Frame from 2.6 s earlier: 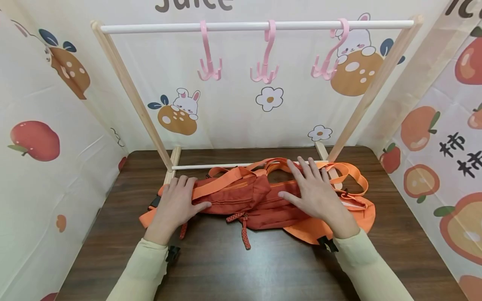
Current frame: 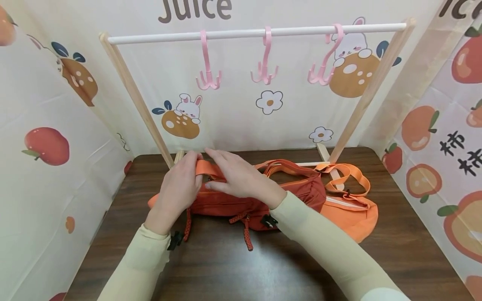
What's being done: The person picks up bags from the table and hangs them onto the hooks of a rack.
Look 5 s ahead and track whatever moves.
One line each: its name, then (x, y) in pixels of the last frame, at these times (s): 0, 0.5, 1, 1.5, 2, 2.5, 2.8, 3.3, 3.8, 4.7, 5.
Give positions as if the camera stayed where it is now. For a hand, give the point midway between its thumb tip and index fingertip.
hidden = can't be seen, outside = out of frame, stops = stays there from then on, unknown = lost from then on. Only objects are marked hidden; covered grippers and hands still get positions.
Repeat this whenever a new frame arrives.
rust-red waist bag with orange strap: (222, 201) (223, 199) (222, 198) (221, 199) (220, 199) (218, 190) (215, 174) (217, 172) (210, 161) (218, 160) (216, 164)
left hand: (200, 165) (203, 153) (198, 147) (188, 143) (186, 136) (182, 126) (178, 114) (172, 94) (169, 76) (181, 77) (183, 83)
right hand: (204, 166) (207, 149) (213, 136) (224, 127) (230, 125) (230, 117) (227, 104) (225, 80) (225, 66) (229, 72) (229, 75)

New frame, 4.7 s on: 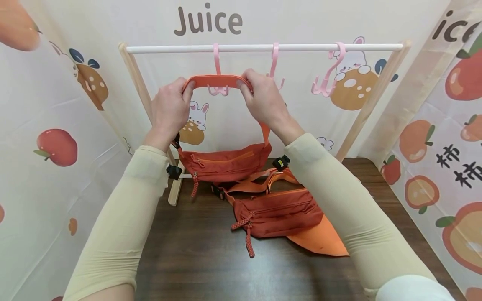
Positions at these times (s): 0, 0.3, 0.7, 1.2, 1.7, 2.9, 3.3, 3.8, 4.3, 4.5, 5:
left hand: (192, 85) (194, 91) (194, 90) (188, 103) (191, 116) (186, 120) (187, 123) (188, 130) (192, 138) (197, 142) (218, 154)
right hand: (238, 82) (238, 84) (235, 83) (236, 97) (235, 109) (243, 112) (249, 118) (256, 126) (262, 137) (266, 142) (272, 153)

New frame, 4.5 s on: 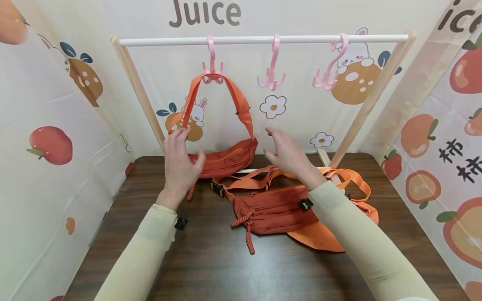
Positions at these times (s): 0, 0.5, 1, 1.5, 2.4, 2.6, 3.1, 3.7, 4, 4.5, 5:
left hand: (195, 139) (216, 151) (231, 160) (239, 165) (245, 173) (247, 174) (247, 179) (250, 178) (249, 178) (243, 175) (241, 175)
right hand: (266, 138) (272, 150) (274, 160) (274, 163) (272, 167) (273, 166) (273, 162) (271, 156) (272, 152) (275, 146) (279, 145)

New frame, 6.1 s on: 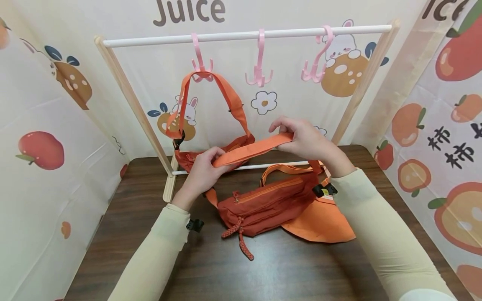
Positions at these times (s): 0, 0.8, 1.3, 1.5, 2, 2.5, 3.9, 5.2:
rust-red waist bag with orange strap: (267, 206) (257, 193) (251, 178) (250, 173) (251, 162) (253, 151) (258, 143) (255, 152)
left hand: (230, 162) (221, 146) (220, 133) (219, 129) (211, 107) (214, 83) (222, 72) (224, 93)
right hand: (274, 139) (276, 134) (278, 123) (279, 115) (280, 88) (283, 70) (283, 67) (279, 77)

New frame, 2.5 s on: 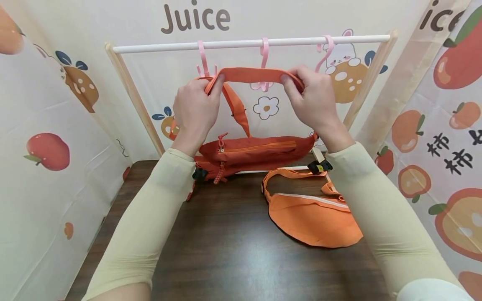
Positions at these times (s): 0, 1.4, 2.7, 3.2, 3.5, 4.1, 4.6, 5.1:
left hand: (218, 88) (226, 77) (228, 97) (230, 106) (231, 109) (227, 121) (226, 125) (227, 130)
right hand: (285, 76) (285, 73) (281, 83) (277, 86) (273, 88) (273, 102) (274, 110) (277, 113)

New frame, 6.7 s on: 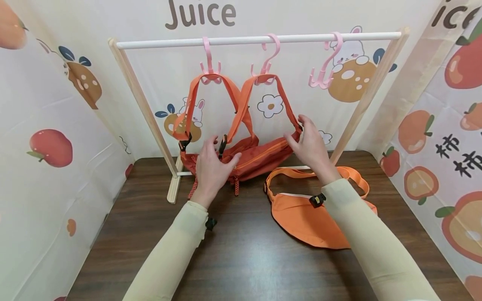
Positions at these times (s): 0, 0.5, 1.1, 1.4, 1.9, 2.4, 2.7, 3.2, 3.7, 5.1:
left hand: (229, 144) (226, 152) (224, 160) (223, 165) (230, 178) (242, 191) (245, 195) (250, 200) (251, 201) (267, 189)
right hand: (293, 123) (296, 130) (297, 142) (301, 147) (308, 155) (315, 169) (317, 172) (315, 176) (315, 174) (311, 156)

